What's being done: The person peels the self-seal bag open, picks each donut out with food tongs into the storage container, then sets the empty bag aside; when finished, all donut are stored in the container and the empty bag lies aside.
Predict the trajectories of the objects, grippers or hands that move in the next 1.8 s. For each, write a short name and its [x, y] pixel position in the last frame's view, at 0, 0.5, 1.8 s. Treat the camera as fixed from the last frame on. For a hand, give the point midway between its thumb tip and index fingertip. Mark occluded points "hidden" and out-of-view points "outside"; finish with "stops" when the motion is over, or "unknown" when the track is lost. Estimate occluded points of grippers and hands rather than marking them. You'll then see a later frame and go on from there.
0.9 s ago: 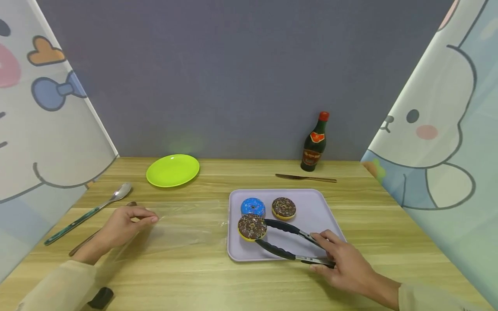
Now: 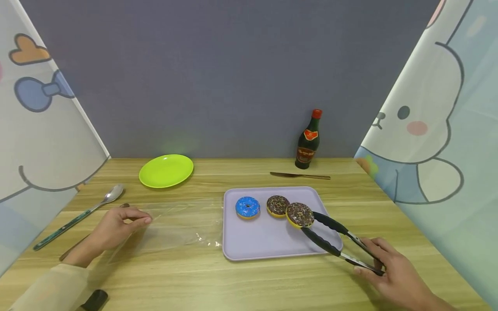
black and silver food tongs: [341, 241] [349, 235] [353, 228]
chocolate sprinkle donut: [300, 215] [309, 208] [307, 208]
right hand: [360, 261] [367, 252] [367, 243]

